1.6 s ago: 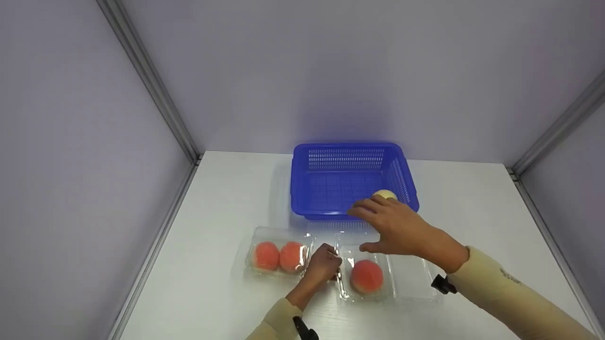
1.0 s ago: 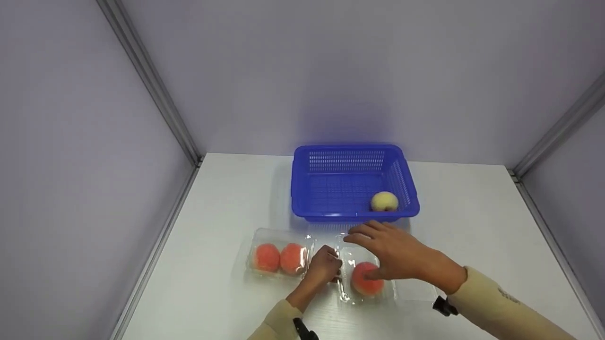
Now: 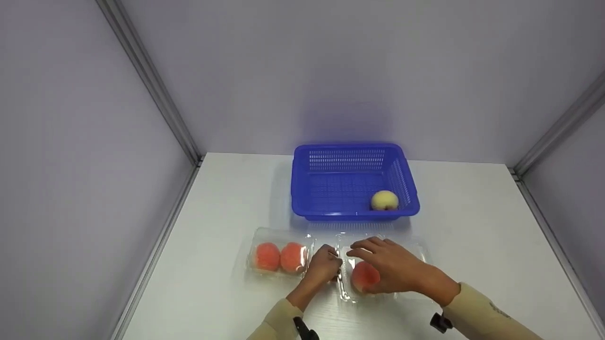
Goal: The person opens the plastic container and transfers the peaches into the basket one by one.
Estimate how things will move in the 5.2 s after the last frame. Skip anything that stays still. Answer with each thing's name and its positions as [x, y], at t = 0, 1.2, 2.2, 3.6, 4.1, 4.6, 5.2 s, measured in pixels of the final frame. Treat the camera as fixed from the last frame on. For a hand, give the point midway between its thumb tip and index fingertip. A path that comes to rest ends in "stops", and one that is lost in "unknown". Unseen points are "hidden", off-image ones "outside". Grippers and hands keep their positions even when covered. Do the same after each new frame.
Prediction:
right hand: [355, 268] [356, 272] [356, 275] [361, 279] [361, 277] [361, 273] [363, 267]

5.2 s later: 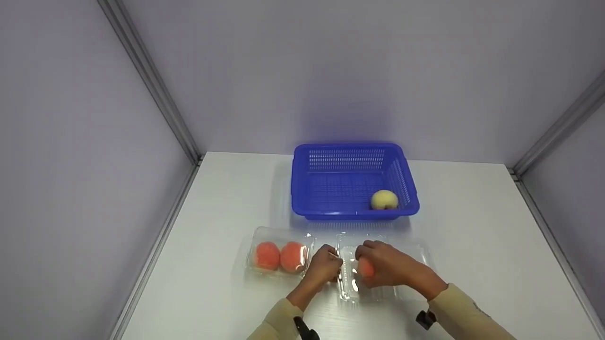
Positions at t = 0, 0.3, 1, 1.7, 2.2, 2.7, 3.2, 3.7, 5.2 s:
red-orange peach: [372, 268] [373, 266] [375, 259] [377, 252] [377, 246] [378, 237] [380, 228] [379, 221] [369, 197]
right hand: [363, 267] [364, 264] [364, 260] [367, 253] [367, 247] [369, 239] [369, 230] [368, 224] [358, 200]

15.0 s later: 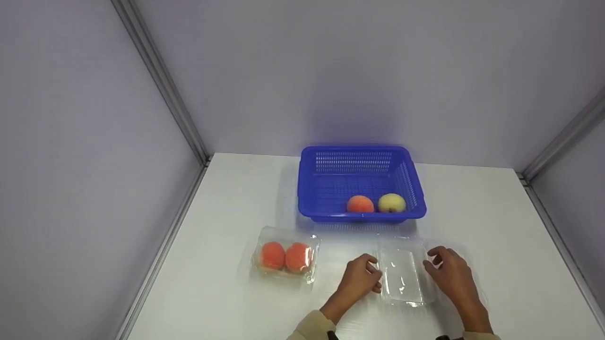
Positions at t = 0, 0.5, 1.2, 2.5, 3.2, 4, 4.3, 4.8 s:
clear plastic clamshell container: [428, 272] [444, 271] [450, 270] stops
left hand: [379, 265] [394, 263] [399, 262] [364, 245] [317, 243] [268, 231] [261, 232] [263, 234]
right hand: [426, 257] [442, 257] [448, 256] [402, 242] [344, 243] [321, 246] stops

